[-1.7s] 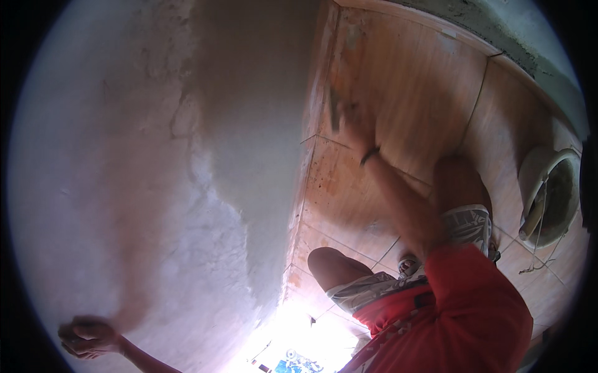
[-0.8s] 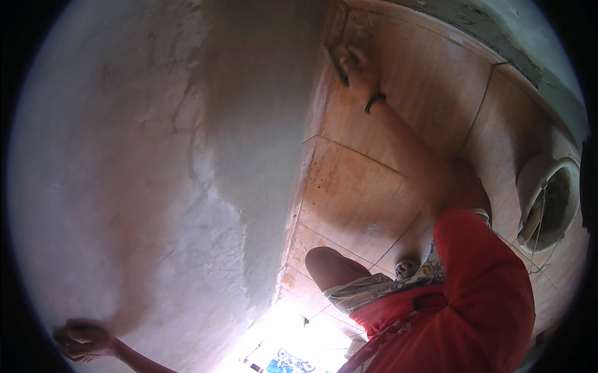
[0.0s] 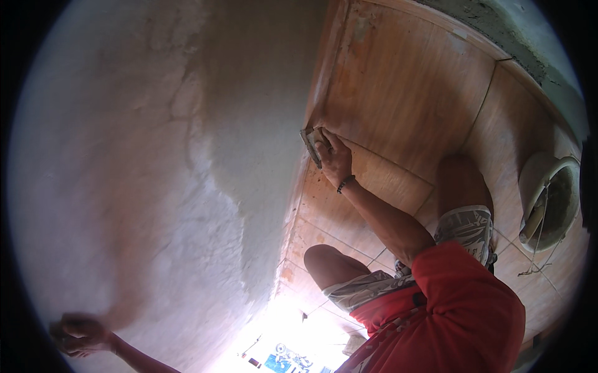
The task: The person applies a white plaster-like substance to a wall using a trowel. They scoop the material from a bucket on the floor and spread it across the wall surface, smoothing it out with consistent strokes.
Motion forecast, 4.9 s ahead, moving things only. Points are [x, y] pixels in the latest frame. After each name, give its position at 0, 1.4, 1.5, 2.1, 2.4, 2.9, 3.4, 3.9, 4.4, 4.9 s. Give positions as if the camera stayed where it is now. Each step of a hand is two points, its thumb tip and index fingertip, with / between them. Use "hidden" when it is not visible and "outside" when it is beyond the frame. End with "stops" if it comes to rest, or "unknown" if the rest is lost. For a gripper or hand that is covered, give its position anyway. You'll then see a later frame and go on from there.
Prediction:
small rectangular trowel with wooden handle: [313, 145] [302, 75] [300, 76] [297, 72] [313, 95] [290, 142] [300, 12] [280, 192] [251, 174] [242, 146]
right hand: [318, 142]/[322, 128] [302, 83]/[311, 69] [301, 85]/[311, 70] [297, 81]/[315, 58] [313, 98]/[325, 78] [298, 131]/[309, 109] [297, 14]/[315, 1] [279, 204]/[286, 181] [251, 191]/[252, 166] [234, 157]/[250, 123]

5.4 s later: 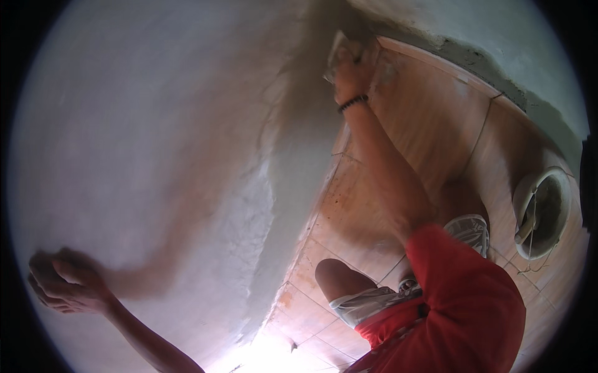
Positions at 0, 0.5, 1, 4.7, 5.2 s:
small rectangular trowel with wooden handle: [340, 56] [335, 31] [328, 70] [295, 118] [293, 113]
right hand: [342, 51]/[352, 50] [331, 33]/[351, 22] [323, 71]/[338, 56] [298, 98]/[314, 72] [290, 122]/[307, 104]

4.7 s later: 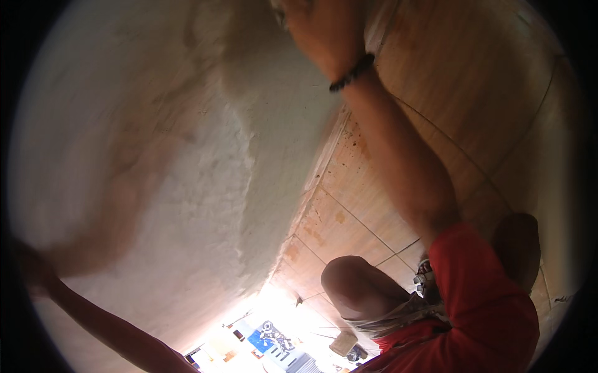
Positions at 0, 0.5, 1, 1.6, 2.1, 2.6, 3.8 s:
small rectangular trowel with wooden handle: [282, 9] [282, 5] outside [329, 63] [309, 44] [313, 22] [250, 75]
right hand: outside [275, 16]/outside [309, 8]/outside [325, 74]/[348, 58] [306, 60]/[329, 36] [308, 40]/[333, 12] [254, 103]/[273, 56]

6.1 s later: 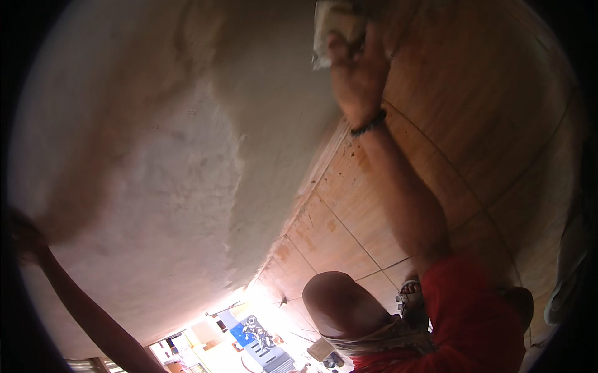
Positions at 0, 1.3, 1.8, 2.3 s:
small rectangular trowel with wooden handle: [336, 30] [240, 75] [282, 188] [314, 188]
right hand: [327, 43]/[349, 28] [233, 96]/[246, 52] [281, 200]/[290, 168] [330, 176]/[307, 172]

